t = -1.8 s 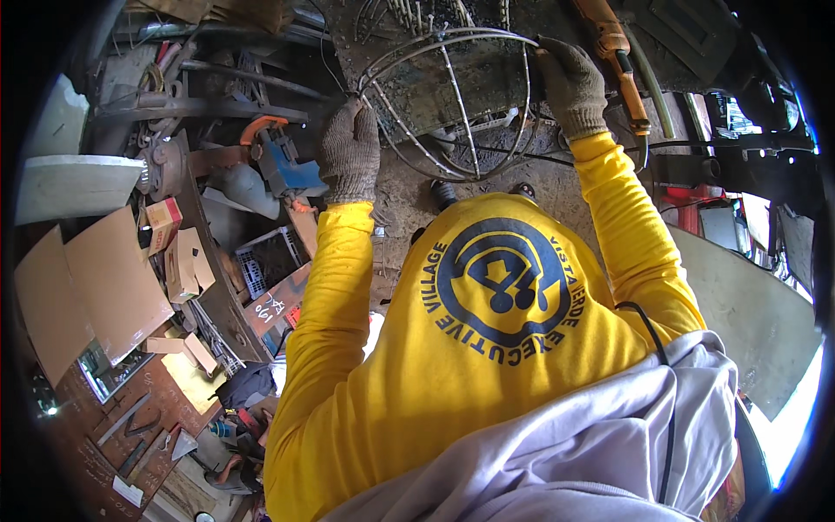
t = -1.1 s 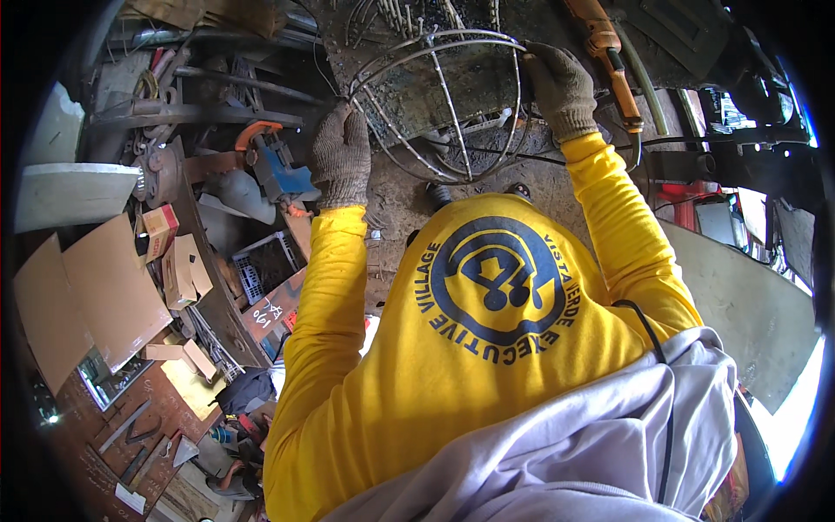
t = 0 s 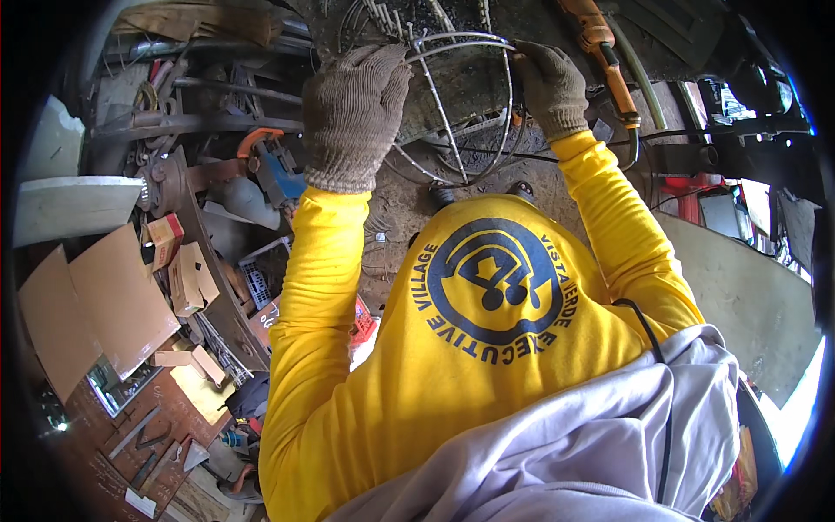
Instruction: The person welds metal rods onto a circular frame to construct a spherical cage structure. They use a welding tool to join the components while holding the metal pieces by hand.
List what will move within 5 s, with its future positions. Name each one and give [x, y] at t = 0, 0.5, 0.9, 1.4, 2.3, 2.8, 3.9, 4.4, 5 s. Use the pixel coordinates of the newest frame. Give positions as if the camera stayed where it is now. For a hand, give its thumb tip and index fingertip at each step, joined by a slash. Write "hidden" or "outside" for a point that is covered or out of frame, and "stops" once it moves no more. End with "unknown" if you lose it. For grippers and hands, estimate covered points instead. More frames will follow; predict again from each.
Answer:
round wire cage frame: [437, 107] [434, 106] [432, 106] [438, 103] [435, 96] [434, 97] [427, 101] [445, 103] [460, 103]
left hand: [407, 69]/[394, 49] [400, 67]/[396, 52] [392, 76]/[400, 55] [395, 71]/[396, 60] [368, 75]/[374, 60] [366, 73]/[372, 58] [371, 72]/[375, 60] [384, 70]/[387, 59] [403, 67]/[414, 52]
right hand: [519, 57]/[519, 45] [518, 58]/[516, 48] [515, 60]/[514, 50] [550, 73]/[559, 57] [505, 92]/[512, 61] [503, 90]/[509, 63] [503, 91]/[510, 63] [511, 65]/[519, 38] outside

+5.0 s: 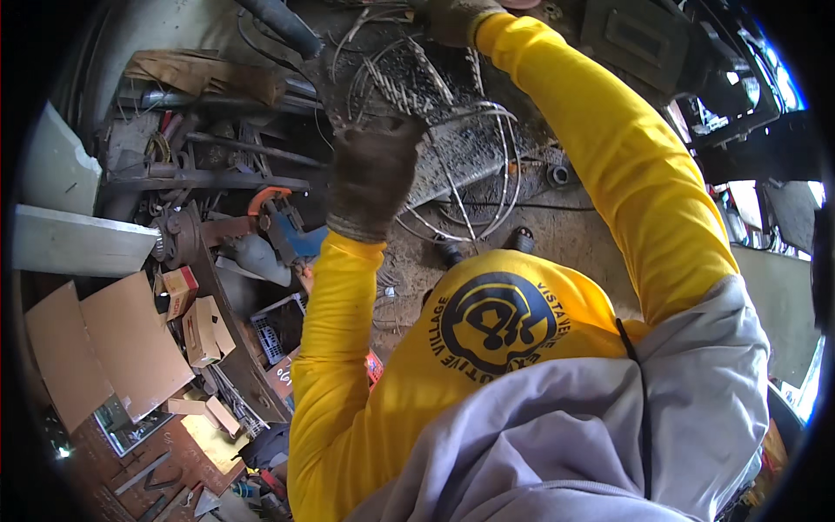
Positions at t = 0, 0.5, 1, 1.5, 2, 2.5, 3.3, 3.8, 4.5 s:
round wire cage frame: [454, 170] [457, 180] [454, 181] [455, 178] [448, 183] [447, 183] [448, 186] [448, 175] [434, 174]
left hand: [402, 142]/[410, 127] [420, 155]/[425, 141] [414, 157]/[420, 144] [420, 150]/[427, 135] [420, 130]/[413, 129] [417, 127]/[410, 128] [416, 128]/[412, 126] [411, 137]/[412, 122] [377, 146]/[376, 128]
right hand: [416, 22]/[419, 17] [426, 37]/[425, 32] [419, 37]/[420, 32] [432, 60]/[432, 51] [439, 129]/[444, 117] [441, 126]/[447, 116] [447, 121]/[450, 111] [511, 76]/[515, 65] [500, 119]/[500, 105]

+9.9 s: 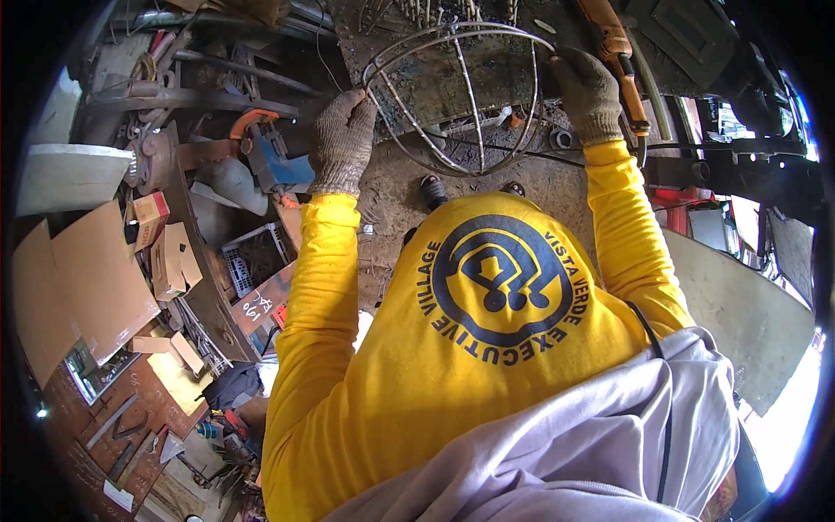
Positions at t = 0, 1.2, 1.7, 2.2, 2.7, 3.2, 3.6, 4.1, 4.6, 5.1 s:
round wire cage frame: [457, 97] [455, 98] [453, 98] [452, 98] [459, 97] [467, 101] [478, 108] stops
left hand: [369, 103]/[362, 93] [370, 108]/[356, 98] [370, 106]/[357, 96] [367, 95]/[349, 84] [409, 63]/[404, 45] [415, 69]/[413, 50] [417, 79]/[419, 58] stops

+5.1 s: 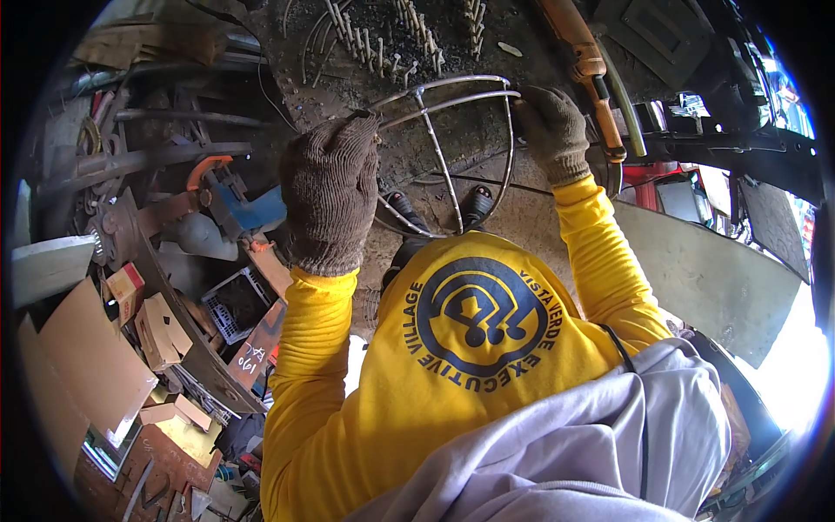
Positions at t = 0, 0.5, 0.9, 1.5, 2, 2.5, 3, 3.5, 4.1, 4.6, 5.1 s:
round wire cage frame: [437, 155] [439, 139] [432, 137] [427, 146] [427, 149] stops
black welding electrode holder with rod: hidden hidden [741, 143] [727, 151] [768, 147] [714, 55] [666, 16] [656, 13] [656, 11] [660, 1] outside
left hand: [369, 141]/[365, 120] [361, 133]/[357, 116] [344, 128]/[331, 115] [352, 125]/[342, 116] [360, 126]/[349, 108] [355, 126]/[354, 109] [349, 134]/[353, 113] [350, 133]/[357, 108] [349, 132]/[356, 107] [346, 131]/[353, 111] [353, 126]/[355, 111]
right hand: [520, 105]/[521, 90] [551, 124]/[572, 93] [710, 137]/[714, 146] [731, 132]/[728, 134] [751, 159]/[743, 146] [718, 115]/[714, 82] [685, 68]/[675, 34] [673, 68]/[666, 30] [671, 66]/[661, 22] [677, 48]/[664, 3] [680, 36]/outside

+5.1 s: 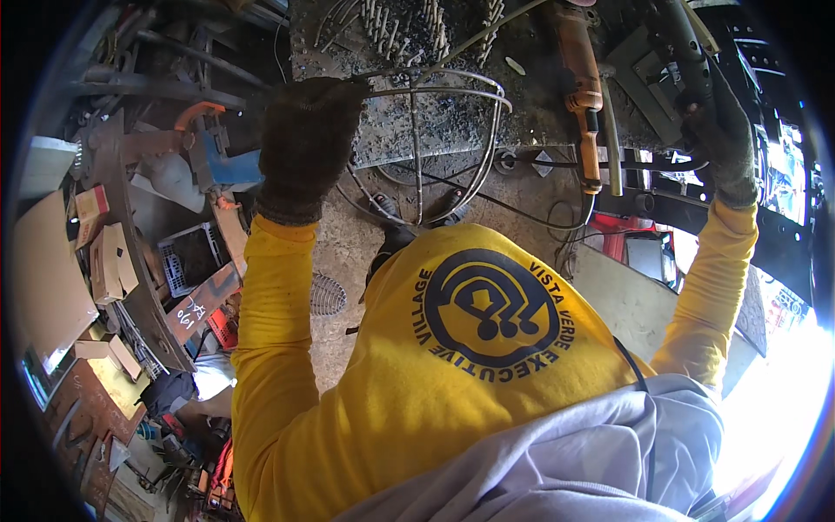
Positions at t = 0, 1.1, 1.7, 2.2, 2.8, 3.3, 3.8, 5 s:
black welding electrode holder with rod: [691, 60] [700, 63] [679, 38] [655, 28] [650, 26] [652, 27] [655, 28] [688, 69]
left hand: [355, 101]/[362, 87] [350, 106]/[354, 88] [348, 104]/[355, 87] [342, 115]/[355, 93] [336, 115]/[349, 94] [337, 115]/[350, 92] [335, 115]/[349, 92] [336, 114]/[343, 91]
right hand: [691, 101]/[690, 58] [698, 105]/[698, 59] [684, 79]/[679, 43] [663, 67]/[656, 30] [657, 66]/[647, 24] [657, 62]/[652, 21] [657, 65]/[650, 22] [693, 131]/[708, 88]

